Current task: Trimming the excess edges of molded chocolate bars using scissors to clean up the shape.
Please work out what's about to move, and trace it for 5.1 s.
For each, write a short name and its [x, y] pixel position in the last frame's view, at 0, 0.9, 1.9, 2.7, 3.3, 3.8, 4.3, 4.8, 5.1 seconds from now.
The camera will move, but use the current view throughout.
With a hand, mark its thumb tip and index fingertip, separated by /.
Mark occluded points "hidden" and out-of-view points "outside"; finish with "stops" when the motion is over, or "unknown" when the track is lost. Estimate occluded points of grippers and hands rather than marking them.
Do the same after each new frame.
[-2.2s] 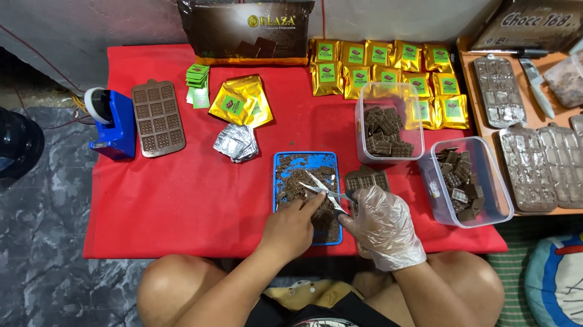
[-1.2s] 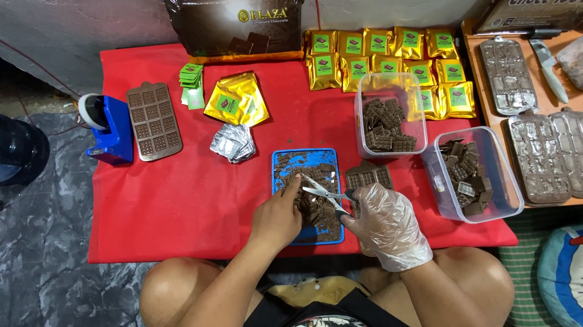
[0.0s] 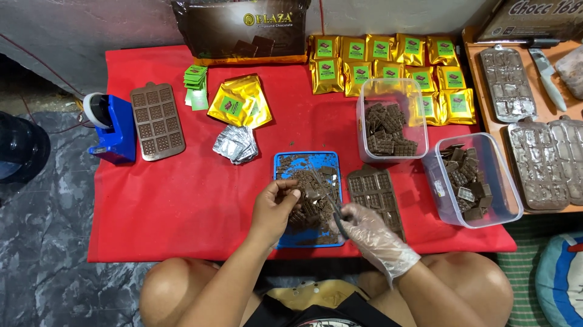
black-handled scissors: [331, 202] [347, 180] [323, 186] stops
small molded chocolate bar: [291, 189] [292, 189] [313, 196] [401, 114] hidden hidden hidden hidden hidden
left hand: [296, 192]/[296, 183] [288, 193]/[293, 178] [310, 202]/[311, 192] [296, 203]/[303, 186] [271, 191]/[271, 169] [273, 191]/[271, 170] [277, 195]/[276, 177] [287, 198]/[289, 183] [302, 202]/[307, 190]
right hand: [330, 223]/[332, 216] [352, 191]/[373, 188] [314, 203]/[318, 188] [400, 118]/[407, 106] [319, 181]/[315, 167] [305, 196]/[309, 187] [304, 203]/[308, 194] [316, 197]/[315, 193] [319, 208]/[314, 209]

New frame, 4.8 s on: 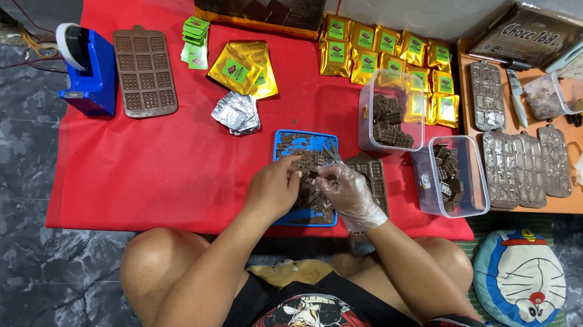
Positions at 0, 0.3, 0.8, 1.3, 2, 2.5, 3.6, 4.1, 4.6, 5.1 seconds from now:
black-handled scissors: [339, 162] [339, 162] [339, 162] [356, 164] [353, 164] [354, 161] [354, 161] [354, 161] [354, 165] [351, 165]
small molded chocolate bar: [308, 171] [318, 174] [318, 173] [313, 167] [311, 166] [291, 158] [296, 166] [310, 179] [314, 172] [311, 169]
left hand: [297, 175]/[299, 160] [313, 180]/[316, 169] [310, 182]/[312, 168] [302, 166]/[309, 164] [302, 169]/[302, 163] [286, 166]/[287, 144] [298, 176]/[295, 157] [309, 183]/[312, 168] [308, 176]/[315, 168] [311, 176]/[313, 162]
right hand: [321, 177]/[321, 173] [325, 188]/[322, 188] [344, 169]/[342, 164] [357, 183]/[363, 178] [352, 185]/[362, 179] [334, 176]/[341, 177] [309, 189]/[310, 178] [313, 185]/[313, 180] [359, 185]/[379, 167] [352, 189]/[369, 184]

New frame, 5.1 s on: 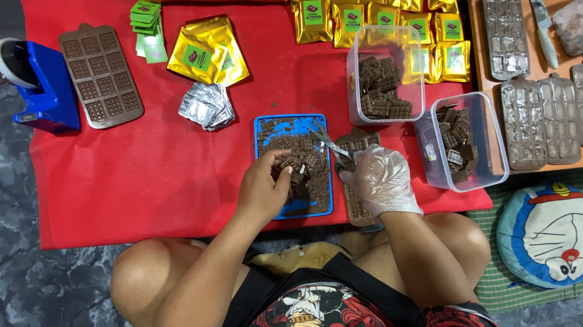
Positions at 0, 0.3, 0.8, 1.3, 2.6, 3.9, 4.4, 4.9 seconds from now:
black-handled scissors: [337, 150] [336, 148] [338, 143] [321, 174] [298, 187] stops
small molded chocolate bar: [288, 163] [286, 163] [283, 161] [277, 157] stops
left hand: [288, 172]/[290, 155] [285, 170]/[289, 157] [281, 165]/[287, 152] [279, 161]/[276, 148] stops
right hand: [342, 176]/[362, 167] [347, 170]/[363, 163] [347, 166]/[360, 143] [318, 181]/[317, 189] [299, 209]/[300, 217] [301, 206]/[307, 213] [298, 202]/[309, 206] [302, 206]/[308, 210]

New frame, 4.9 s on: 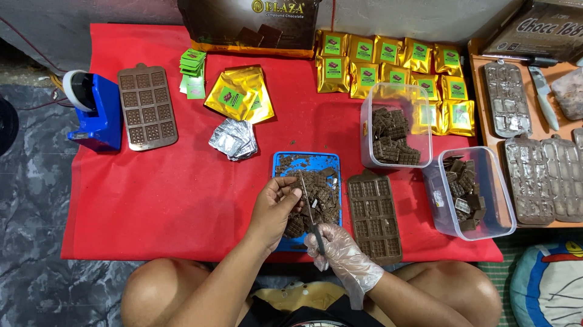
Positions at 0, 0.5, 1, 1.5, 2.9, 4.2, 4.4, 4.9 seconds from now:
right hand: [313, 238]/[318, 242] [310, 234]/[318, 238] [318, 227]/[320, 236] [309, 230]/[314, 241] [310, 233]/[321, 234] [320, 229]/[319, 242] stops

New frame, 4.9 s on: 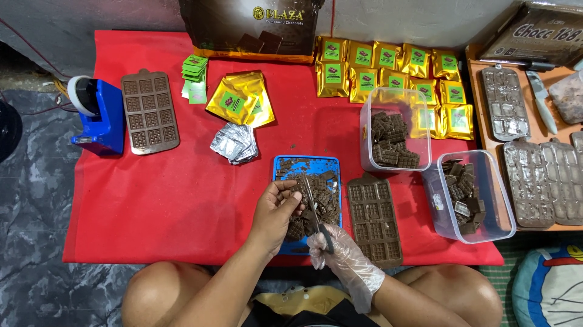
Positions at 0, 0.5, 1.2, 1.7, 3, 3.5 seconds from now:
left hand: [299, 195]/[296, 185] [299, 195]/[296, 185] [298, 194]/[296, 184] [293, 193]/[298, 176] [290, 193]/[286, 178] [292, 196]/[287, 179]

